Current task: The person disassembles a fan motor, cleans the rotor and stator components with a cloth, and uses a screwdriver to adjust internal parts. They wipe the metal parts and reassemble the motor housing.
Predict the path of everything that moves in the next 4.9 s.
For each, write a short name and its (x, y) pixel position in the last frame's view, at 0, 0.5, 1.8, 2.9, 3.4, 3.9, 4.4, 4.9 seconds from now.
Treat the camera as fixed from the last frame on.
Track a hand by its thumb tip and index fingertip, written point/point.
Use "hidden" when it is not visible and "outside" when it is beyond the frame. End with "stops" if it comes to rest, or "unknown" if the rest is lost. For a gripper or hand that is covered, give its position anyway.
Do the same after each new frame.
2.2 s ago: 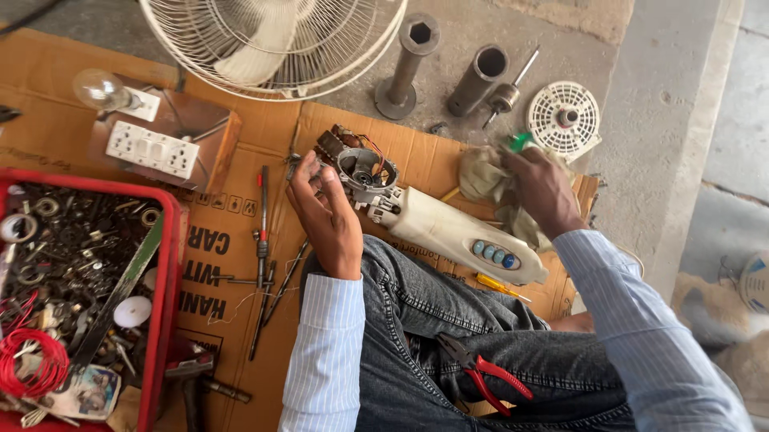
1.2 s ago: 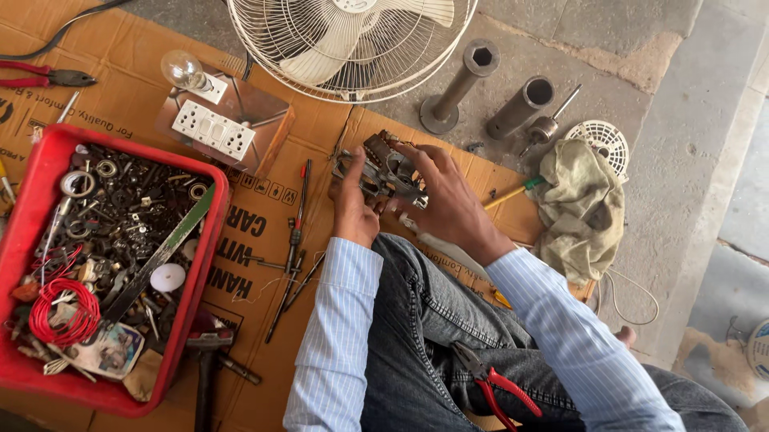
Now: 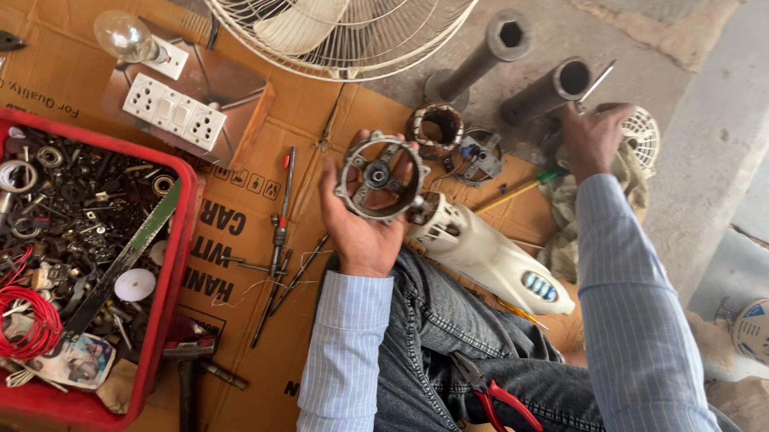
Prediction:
rotor with steel shaft: (572, 114) (596, 124) (432, 222) (400, 202) (419, 201) (464, 208) (539, 256) (603, 298)
round spoked metal motor housing: (381, 176) (392, 190) (393, 198) (379, 202) (368, 206) (378, 214) (350, 209) (272, 225)
white fan stand with blue buttons: (490, 257) (469, 264) (448, 279) (432, 286) (423, 288) (431, 307) (406, 324) (345, 346)
left hand: (321, 164)/(365, 132) (346, 172)/(375, 134) (363, 174)/(383, 137) (367, 168)/(400, 155) (365, 171)/(403, 161) (381, 172)/(400, 162) (349, 160)/(367, 152) (301, 169)/(310, 153)
right hand: (560, 99)/(611, 105) (592, 101)/(614, 101) (438, 271)/(425, 239) (389, 232)/(381, 186) (414, 228)/(411, 181) (465, 244)/(459, 196) (462, 235)/(462, 192) (562, 281)/(569, 252)

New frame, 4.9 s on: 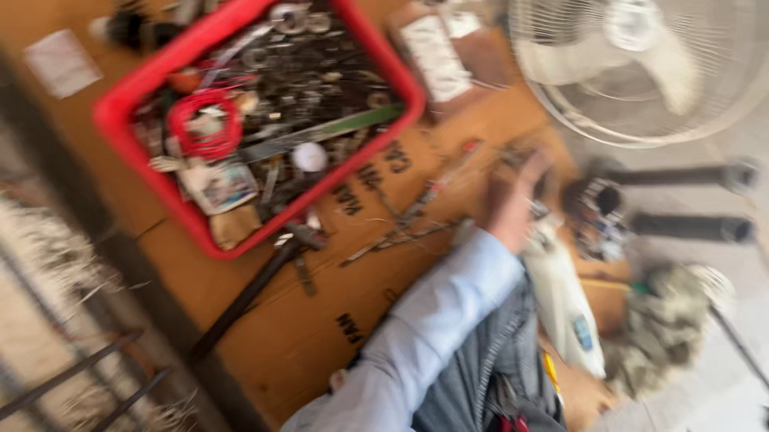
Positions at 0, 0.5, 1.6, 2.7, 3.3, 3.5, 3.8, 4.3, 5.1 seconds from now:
copper-wound motor stator: (594, 200) (594, 200) (594, 200) (614, 205) (636, 205) (661, 216) (659, 221) (665, 241) (665, 284)
rotor with steel shaft: (671, 410) outside (643, 301) (636, 316) stops
round spoked metal motor housing: (524, 178) (589, 123) (713, 145) stops
grey metal motor end cover: (601, 238) (601, 238) (601, 238) (581, 242) (635, 262) (661, 270) (658, 282) (638, 282) (581, 264)
white fan stand with blue buttons: (562, 298) (622, 272) (643, 225) (665, 280) stops
left hand: (543, 156)/(545, 150) (558, 68)/(525, 59) (535, 254)/(561, 247) (595, 233)/(636, 182) (640, 227)/(636, 171) (649, 238)/(661, 180) (639, 234)/(659, 179) (638, 254)/(667, 201) (644, 289)/(686, 251)
right hand: (675, 379)/(685, 363) outside (617, 283)/(652, 288) (558, 247)/(600, 233) (612, 275)/(681, 252) (654, 297)/(684, 274) (665, 315)/(687, 291) (635, 315)/(639, 284) (619, 287)/(649, 287)

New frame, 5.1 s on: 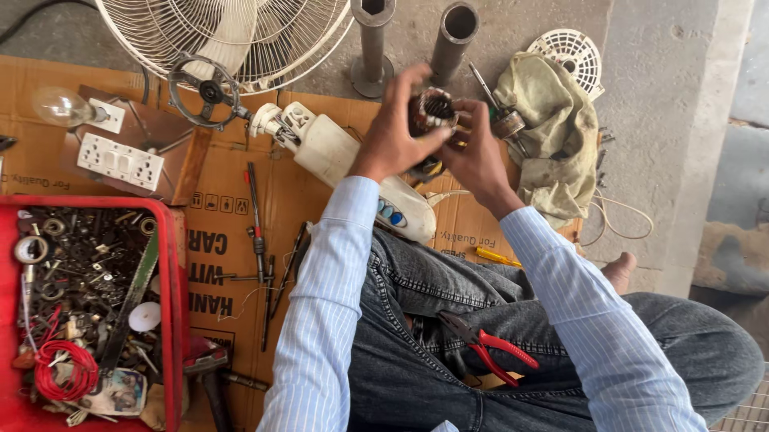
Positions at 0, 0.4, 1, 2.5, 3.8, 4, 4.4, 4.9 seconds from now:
copper-wound motor stator: (434, 112) (436, 108) (415, 87) stops
left hand: (440, 126)/(418, 65) (348, 110)/(350, 86) (369, 119)/(357, 97) (386, 118)/(354, 102) (378, 120)/(358, 118) (388, 120)/(369, 117) (397, 113)/(363, 127) (367, 91)/(323, 68)
right hand: (432, 142)/(457, 108) (447, 124)/(469, 99) (381, 108)/(384, 98) (393, 117)/(396, 111) (398, 90)/(420, 58) (388, 121)/(392, 94) (394, 113)/(397, 108) (394, 141)/(407, 108)

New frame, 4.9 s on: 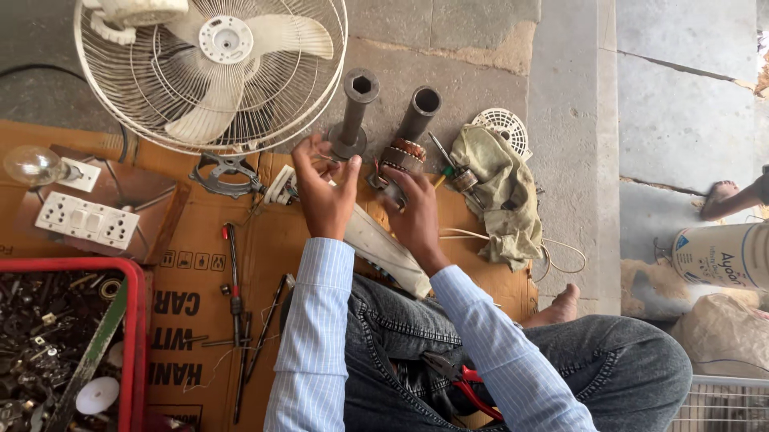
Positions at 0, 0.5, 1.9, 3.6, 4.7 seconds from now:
pale green cloth rag: (500, 194) (500, 194) (500, 194) (500, 194) (519, 186)
copper-wound motor stator: (402, 160) (410, 154) (700, 203) hidden (422, 234)
left hand: (357, 157)/(318, 139) (415, 202)/(386, 138) (402, 288)/(412, 243) unknown
right hand: (378, 198)/(388, 170) (413, 149)/(429, 147) (716, 206)/(614, 191) (432, 237)/(397, 255) (542, 203)/(567, 170)

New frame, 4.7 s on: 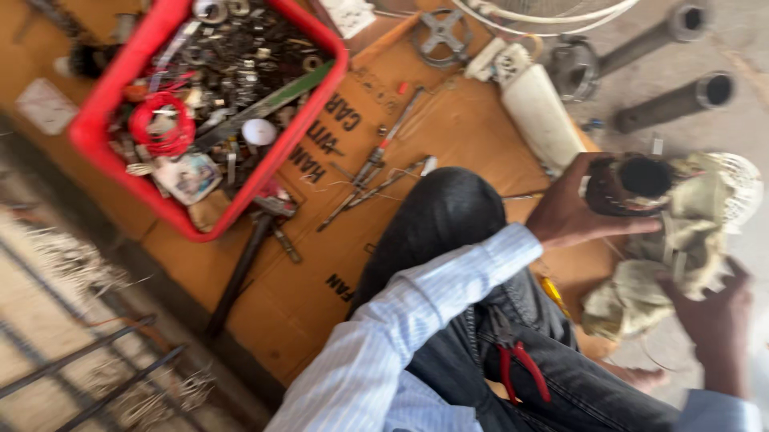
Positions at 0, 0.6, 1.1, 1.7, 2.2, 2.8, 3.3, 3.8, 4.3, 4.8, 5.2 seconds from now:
pale green cloth rag: (667, 252) (731, 267) (633, 374) outside (519, 404) outside outside outside outside outside outside
copper-wound motor stator: (628, 185) (619, 169) (654, 174) outside outside outside outside outside outside outside outside
left hand: (655, 233)/(618, 162) (637, 208)/(611, 147) (662, 215)/(651, 145) outside outside outside outside outside outside outside outside
right hand: (679, 280)/(732, 275) outside unknown

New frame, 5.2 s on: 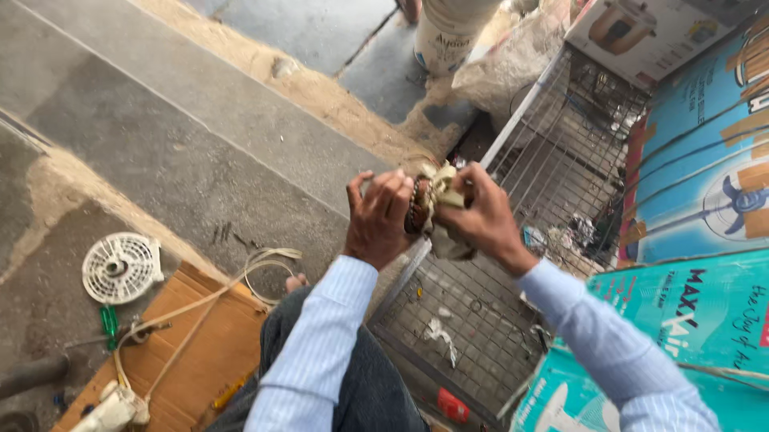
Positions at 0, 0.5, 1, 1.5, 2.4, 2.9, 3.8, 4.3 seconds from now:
pale green cloth rag: (445, 210) (431, 208) (422, 203) (358, 141) (442, 171) (549, 209) (545, 215) (453, 183)
copper-wound motor stator: (416, 205) (406, 208) (410, 204) (387, 176) (318, 155) (319, 146) (414, 152) (425, 177)
left hand: (429, 213)/(410, 180) (427, 224)/(407, 181) (422, 218)/(402, 185) (365, 148)/(391, 154) (285, 144)/(303, 136) (275, 138)/(323, 126) (428, 174)/(405, 136) (427, 177)/(419, 148)
right hand: (436, 205)/(453, 187) (435, 244)/(428, 218) (429, 219)/(423, 215) (445, 203)/(440, 198) (569, 223)/(559, 212) (573, 220)/(581, 222) (595, 226)/(602, 212) (429, 223)/(411, 187)

